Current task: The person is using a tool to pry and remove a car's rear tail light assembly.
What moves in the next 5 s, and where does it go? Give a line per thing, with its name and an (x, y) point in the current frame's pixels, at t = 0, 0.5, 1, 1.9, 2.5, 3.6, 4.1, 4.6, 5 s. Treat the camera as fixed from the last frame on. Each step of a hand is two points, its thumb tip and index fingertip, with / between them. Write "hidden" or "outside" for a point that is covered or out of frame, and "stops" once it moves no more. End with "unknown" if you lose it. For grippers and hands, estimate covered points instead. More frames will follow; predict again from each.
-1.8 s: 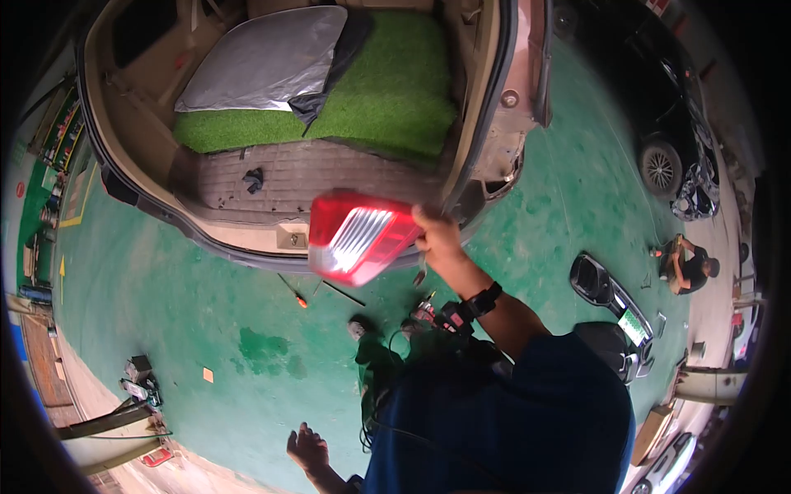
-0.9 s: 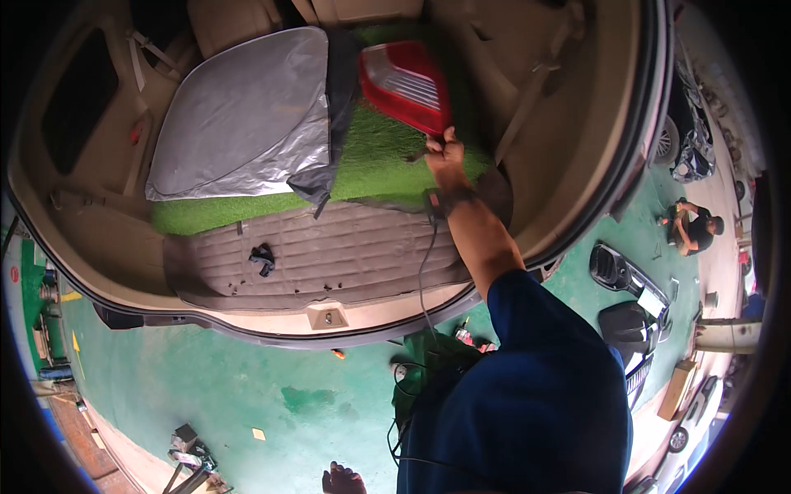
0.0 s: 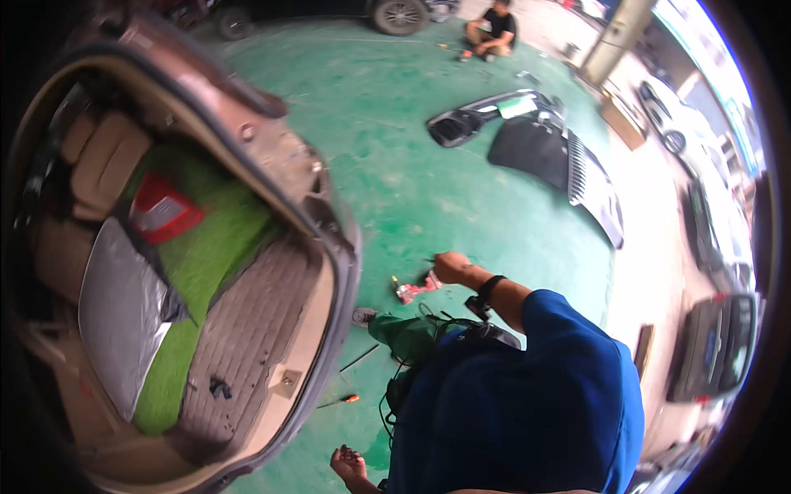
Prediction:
small flat metal pry tool: (431, 259) (540, 293) (608, 314) (599, 238) (561, 159) (503, 100) (488, 76) (477, 58) (477, 40)
left hand: (337, 449)/(344, 447) (365, 407)/(366, 411) (448, 316)/(441, 321) (424, 215)/(421, 221) (426, 124)/(423, 130) (354, 69)/(353, 73) (350, 67)/(349, 70) (357, 51)/(357, 53) (374, 19)/(373, 21)
right hand: (439, 272)/(445, 273) (574, 364)/(575, 366) (608, 319)/(606, 327) (600, 241)/(599, 249) (561, 160)/(561, 167) (499, 99)/(501, 107) (485, 76)/(485, 80) (477, 58)/(476, 62) (478, 36)/(479, 44)

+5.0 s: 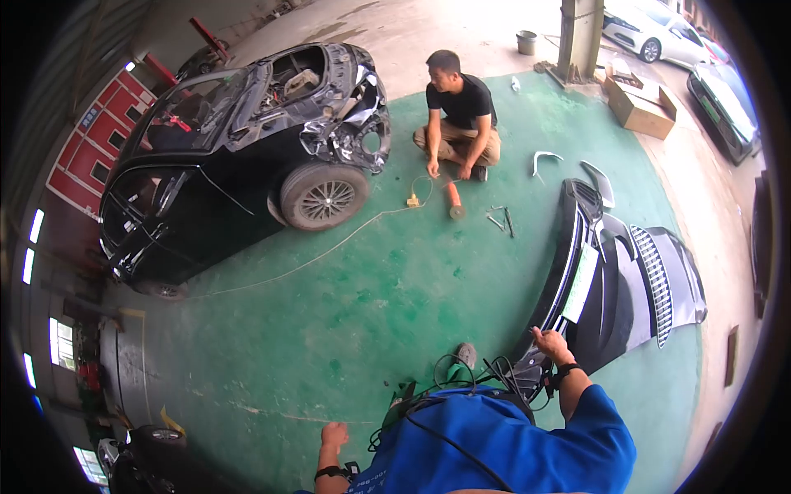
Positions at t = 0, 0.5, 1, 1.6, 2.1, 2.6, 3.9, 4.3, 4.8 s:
left hand: (344, 426)/(346, 429) (351, 390)/(352, 392) (356, 298)/(358, 302) (363, 305)/(363, 311) (426, 229)/(425, 216) (372, 322)/(369, 320) (384, 306)/(379, 303) (381, 312)/(377, 309) (381, 317)/(376, 313)
right hand: (534, 330)/(539, 342) (551, 394)/(551, 403) (540, 359)/(534, 381) (543, 356)/(546, 377) (554, 374)/(543, 386) (542, 389)/(533, 399) (537, 383)/(534, 391) (540, 381)/(538, 396) (537, 390)/(532, 397)

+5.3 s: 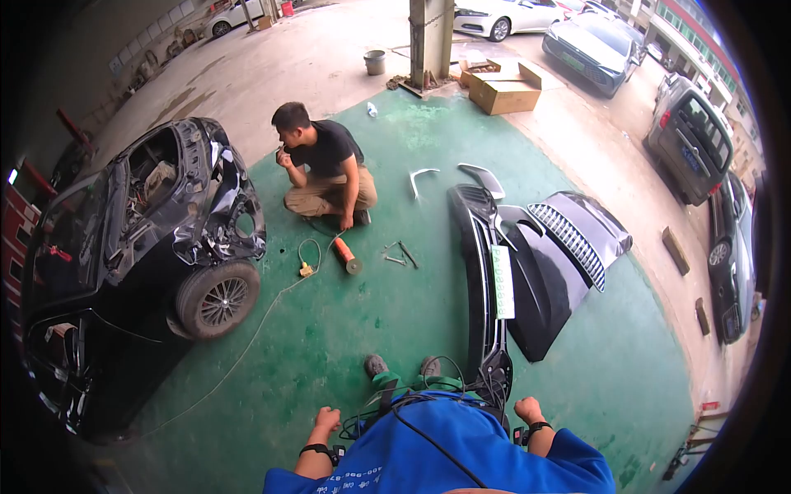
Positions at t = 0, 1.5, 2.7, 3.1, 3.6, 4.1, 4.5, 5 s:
right hand: (518, 402)/(520, 406) (512, 406)/(516, 411) (508, 391)/(508, 396) (504, 397)/(506, 400) stops

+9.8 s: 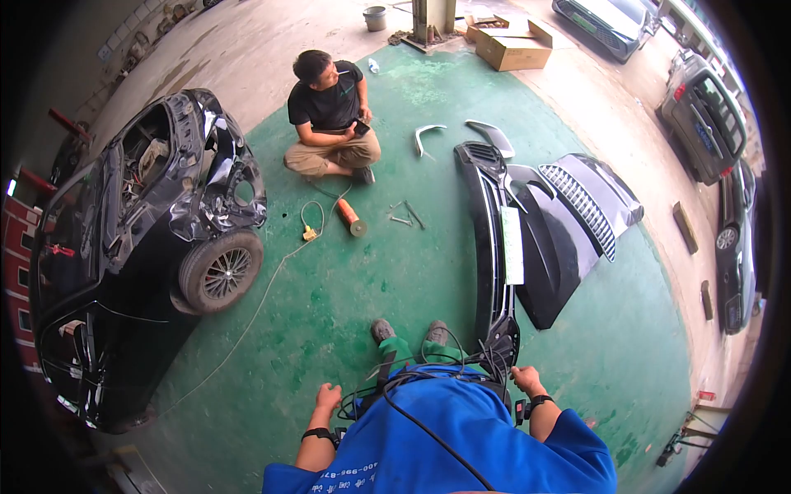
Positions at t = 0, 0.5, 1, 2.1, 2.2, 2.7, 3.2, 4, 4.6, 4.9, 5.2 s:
small flat metal pry tool: hidden hidden hidden hidden hidden hidden hidden hidden (458, 487) (462, 488) outside
left hand: (338, 387)/(330, 384) (339, 389)/(330, 386) (336, 388)/(327, 385) (347, 400)/(336, 396) (347, 401)/(336, 397) (334, 398)/(324, 393) (309, 383)/(303, 376) (313, 393)/(316, 393) (294, 433)/(294, 438) (297, 430)/(295, 435) (295, 414)/(293, 412)
right hand: (513, 370)/(512, 378) (517, 371)/(514, 382) (513, 373)/(510, 384) (517, 376)/(516, 388) (517, 377)/(516, 388) (512, 392)/(511, 395) (460, 452)/(462, 455) (445, 490)/(441, 493) outside (451, 493)/outside outside

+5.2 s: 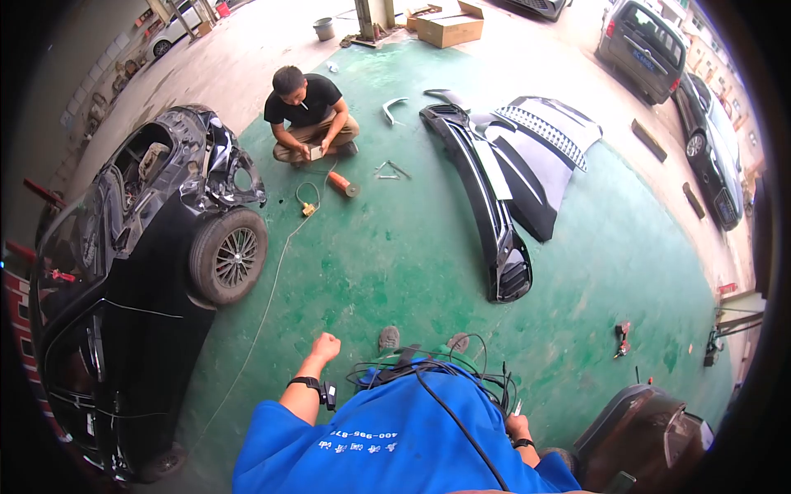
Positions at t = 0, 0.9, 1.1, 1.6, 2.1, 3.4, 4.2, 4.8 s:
small flat metal pry tool: (517, 408) (491, 431) (490, 428) (479, 429) (471, 434) (525, 445) (580, 408) (648, 347)
left hand: (336, 341)/(333, 344) (320, 349)/(319, 356) (315, 355)/(315, 363) (315, 351)/(314, 357) (307, 354)/(311, 348) (485, 299)/(477, 298) (591, 246)/(583, 248) (593, 232)/(588, 238)
right hand: (512, 414)/(508, 425) (489, 430)/(484, 440) (490, 430)/(482, 439) (476, 432)/(473, 436) (470, 439)/(467, 442) (521, 451)/(517, 451) (579, 408)/(573, 410) (644, 350)/(643, 354)

